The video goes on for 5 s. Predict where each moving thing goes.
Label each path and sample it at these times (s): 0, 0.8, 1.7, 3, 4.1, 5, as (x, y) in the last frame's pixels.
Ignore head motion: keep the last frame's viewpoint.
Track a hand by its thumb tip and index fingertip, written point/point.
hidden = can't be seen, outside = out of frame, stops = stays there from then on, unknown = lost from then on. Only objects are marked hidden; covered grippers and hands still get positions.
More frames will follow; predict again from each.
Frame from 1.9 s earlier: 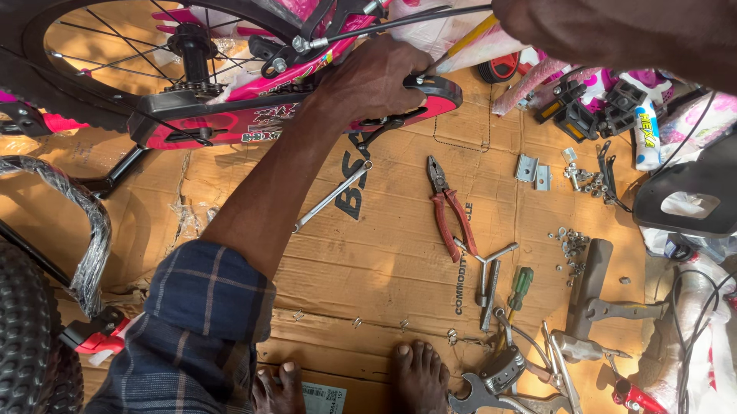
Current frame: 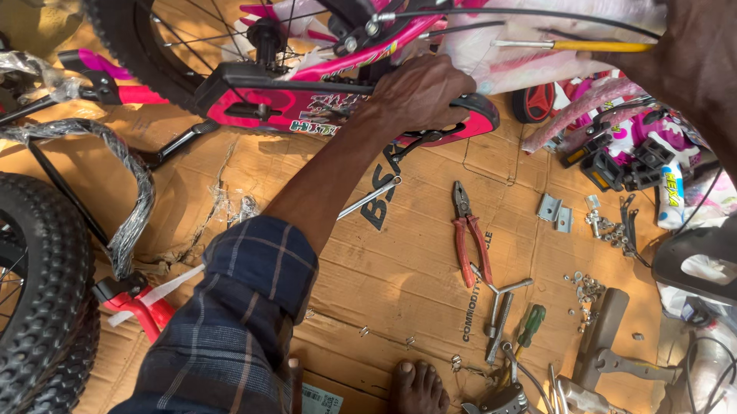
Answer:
pink children's bicycle: (334, 76) (347, 68) (333, 68) (316, 71) (320, 70) (323, 68)
long yellow screwdriver with green handle: (622, 47) (603, 13) (478, 189) (440, 220) stops
left hand: (459, 113)/(454, 95) (352, 60)/(333, 42) (349, 43)/(316, 29) (406, 132)/(427, 98) (412, 148)/(433, 100) (406, 145)/(424, 85)
right hand: (519, 171)/(542, 144) (575, 33)/(604, 1) (477, 195)/(463, 187) (444, 256)/(448, 229) (461, 254)/(444, 248) (447, 258)/(443, 245)

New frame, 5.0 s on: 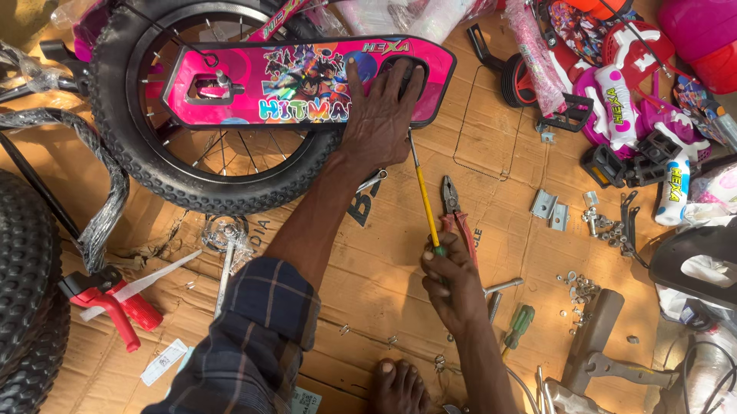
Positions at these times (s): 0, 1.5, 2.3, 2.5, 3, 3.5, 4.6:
pink children's bicycle: (309, 51) (310, 52) (316, 50) (318, 54) (318, 52) (326, 68) (343, 99)
left hand: (396, 134)/(414, 71) (405, 134)/(415, 72) (189, 60)/(188, 51) (189, 66)/(191, 57) (182, 48)/(153, 39) outside (302, 391)/(296, 382)
right hand: (434, 251)/(431, 237) (447, 243)/(439, 232) (446, 58)/(447, 65) (447, 58)/(446, 59) (458, 59)/(462, 60) (445, 66)/(462, 64) (470, 28)/(471, 29)

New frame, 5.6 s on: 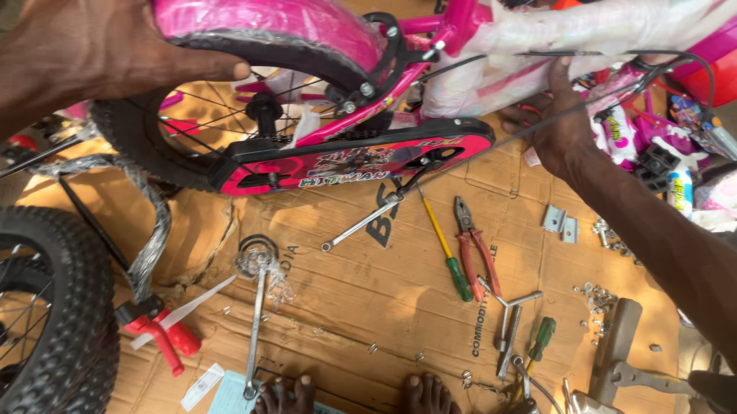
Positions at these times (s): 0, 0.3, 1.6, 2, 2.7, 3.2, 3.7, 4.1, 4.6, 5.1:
small metal clamp bolt: hidden hidden hidden hidden outside outside (476, 5) (480, 17) (485, 30) (460, 172)
right hand: (563, 63)/(522, 81) (503, 183)/(501, 182) (555, 39)/(578, 39) outside outside outside outside outside outside (433, 161)/(432, 165)

